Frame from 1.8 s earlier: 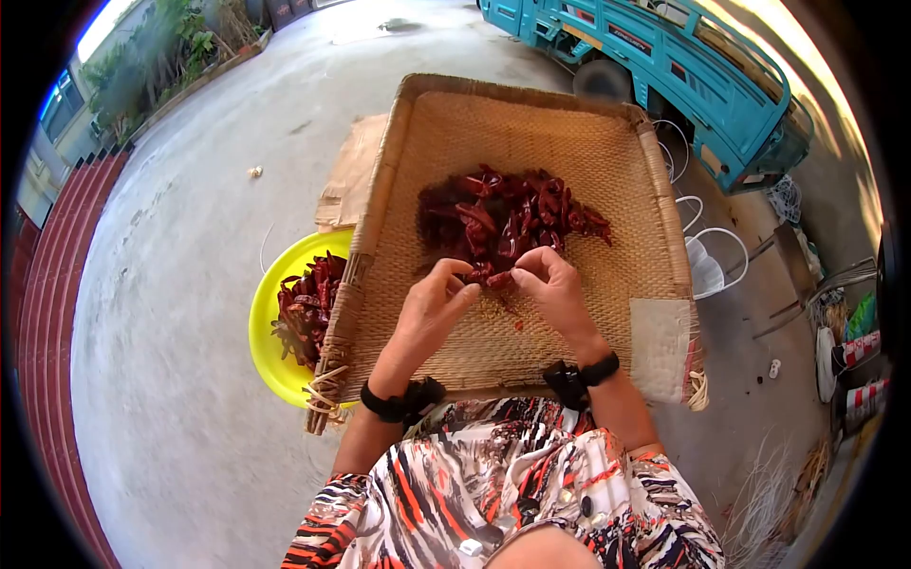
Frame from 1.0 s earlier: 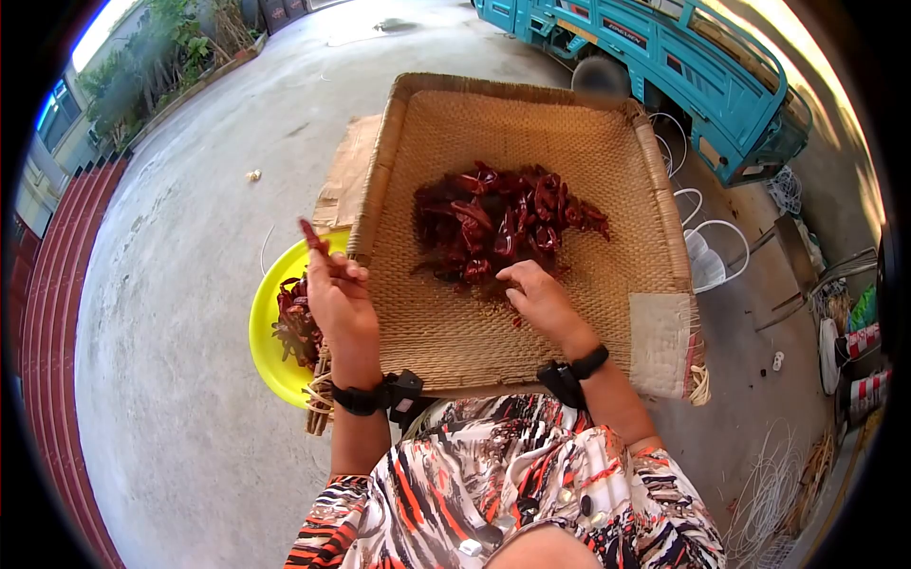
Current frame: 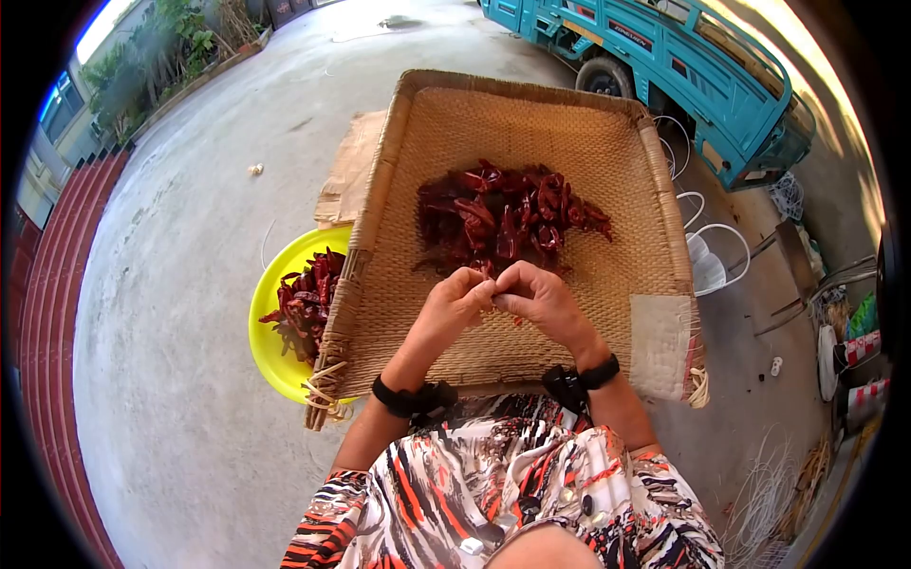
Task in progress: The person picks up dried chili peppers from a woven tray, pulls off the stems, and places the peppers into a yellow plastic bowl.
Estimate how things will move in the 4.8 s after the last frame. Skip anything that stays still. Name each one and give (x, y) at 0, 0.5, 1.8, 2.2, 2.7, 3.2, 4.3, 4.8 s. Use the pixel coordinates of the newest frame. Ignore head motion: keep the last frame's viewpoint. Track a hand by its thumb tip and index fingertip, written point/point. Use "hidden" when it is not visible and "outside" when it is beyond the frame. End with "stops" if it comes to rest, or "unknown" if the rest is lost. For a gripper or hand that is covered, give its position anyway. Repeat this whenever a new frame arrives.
dried red chili pepper: (487, 276) (417, 241) hidden hidden hidden hidden hidden hidden
wide dried red chili pepper: hidden hidden (486, 276) (395, 239) hidden hidden hidden hidden
thin dark dried chili pepper: hidden hidden hidden (470, 277) (464, 275) (487, 286) hidden hidden
dried red chili pepper: hidden hidden hidden hidden hidden hidden (520, 240) (474, 238)
left hand: (491, 283)/(491, 289) (401, 243)/(409, 239) (471, 267)/(477, 269) (370, 239)/(371, 234) (415, 252)/(409, 233) (484, 298)/(487, 286) (482, 272)/(470, 250) (464, 257)/(469, 258)
right hand: (496, 298)/(500, 293) (502, 281)/(503, 269) (499, 286)/(494, 277) (499, 280)/(501, 265) (489, 287)/(488, 277) (512, 279)/(506, 271) (522, 246)/(523, 238) (513, 274)/(512, 263)

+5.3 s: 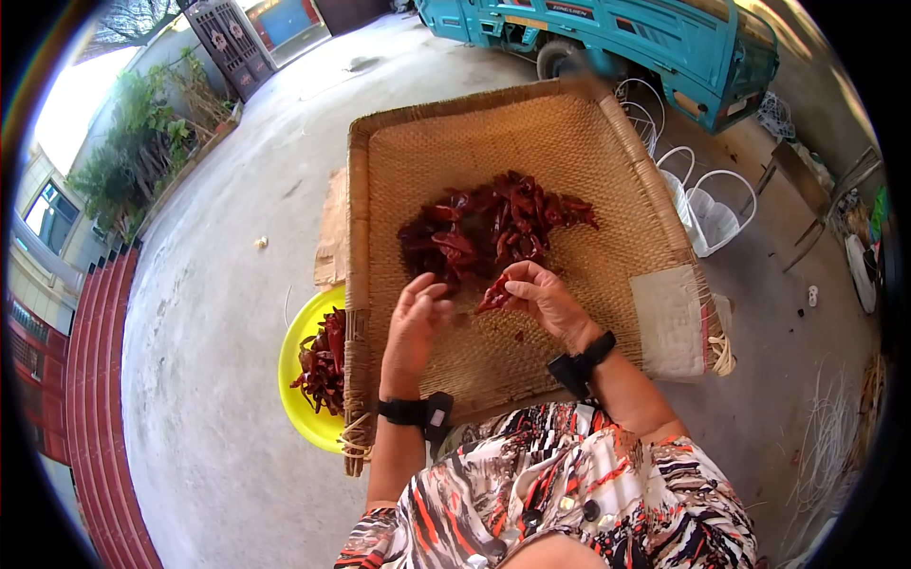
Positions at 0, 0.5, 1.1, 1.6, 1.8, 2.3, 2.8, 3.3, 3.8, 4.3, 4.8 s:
dried red chili pepper: (395, 305) (336, 344) (336, 344) (336, 344) (336, 344) (336, 344) hidden hidden hidden hidden hidden
small dried red chili pepper: hidden (427, 302) hidden hidden hidden (429, 282) hidden hidden hidden hidden hidden
long dried red chili pepper: hidden hidden hidden (455, 277) (455, 277) (455, 277) (455, 277) (463, 287) (471, 298) (463, 289) (370, 288)
left hand: (423, 295)/(429, 275) (479, 323)/(481, 311) (411, 293)/(410, 279) (456, 323)/(456, 303) (454, 325)/(456, 311) (431, 295)/(427, 286) (321, 314)/(293, 309) (469, 293)/(460, 276) (449, 313)/(448, 299) (439, 304)/(438, 292) (362, 292)/(348, 282)
right hand: (510, 282)/(507, 274) (503, 298)/(496, 294) (513, 283)/(498, 281) (511, 284)/(498, 282) (510, 284)/(497, 283) (511, 284)/(499, 282) (512, 284)/(500, 282) (524, 270)/(513, 268) (506, 289)/(496, 276) (509, 279)/(504, 275) (501, 301)/(502, 284)

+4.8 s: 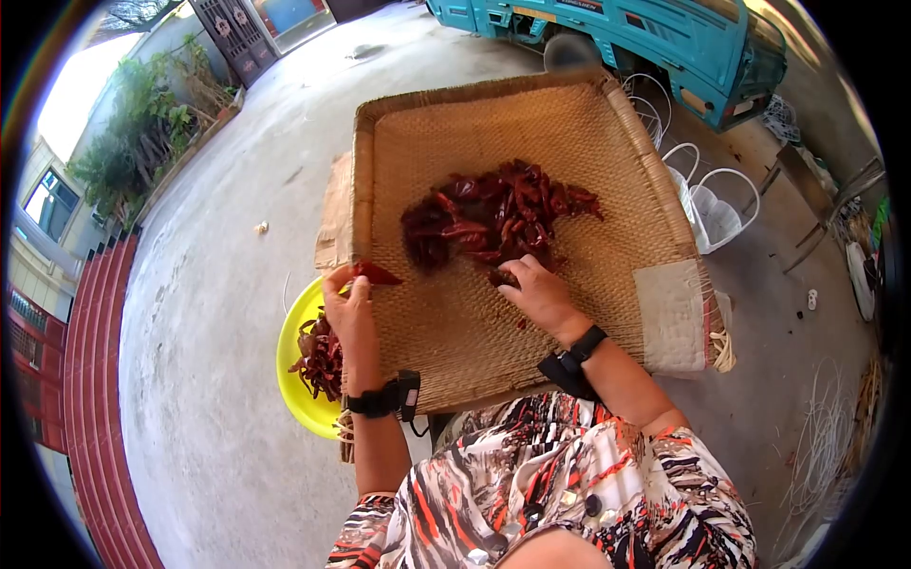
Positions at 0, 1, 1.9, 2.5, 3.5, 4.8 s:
dried red chili pepper: hidden (451, 281) (335, 282) hidden hidden hidden
dried red chili pepper: (501, 277) (482, 291) hidden hidden hidden hidden
left hand: (364, 276)/(350, 266) (455, 276)/(450, 276) (349, 284)/(338, 281) (456, 297)/(451, 272) (393, 298)/(380, 278) (377, 286)/(369, 272)
right hand: (504, 289)/(505, 272) (493, 294)/(493, 286) (500, 286)/(491, 273) (483, 291)/(477, 288) (555, 268)/(556, 259) (519, 277)/(518, 260)

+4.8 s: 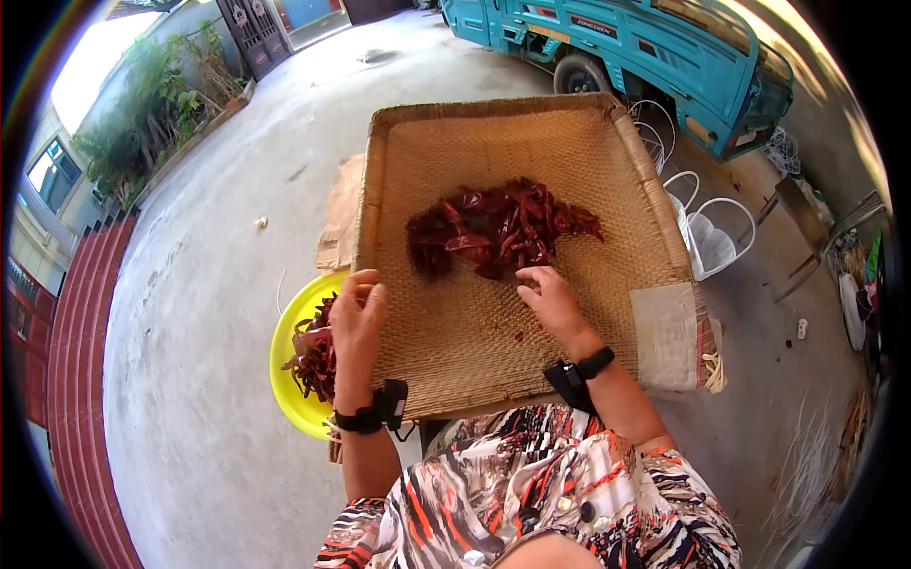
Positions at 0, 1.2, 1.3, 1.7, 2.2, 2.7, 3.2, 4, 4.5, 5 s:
thin dried red chili pepper: (524, 282) (345, 316) (329, 319) hidden hidden hidden hidden hidden hidden hidden
glossy dried red chili pepper: hidden hidden hidden hidden (515, 267) (491, 289) (383, 268) hidden hidden hidden
small red chili piece: hidden hidden hidden hidden hidden hidden hidden hidden (478, 305) (385, 280)
left hand: (383, 288)/(375, 274) (399, 274)/(408, 261) (337, 284)/(348, 265) (369, 284)/(387, 265) (436, 285)/(448, 275) (478, 306)/(478, 284) (390, 282)/(396, 261) (442, 289)/(450, 279) (471, 300)/(481, 295) (375, 283)/(385, 271)
right hand: (519, 291)/(519, 274) (526, 286)/(514, 282) (527, 283)/(515, 281) (546, 260)/(557, 243) (528, 270)/(524, 262) (515, 286)/(501, 285) (536, 273)/(522, 270) (503, 304)/(500, 295) (485, 308)/(482, 304) (504, 291)/(499, 289)

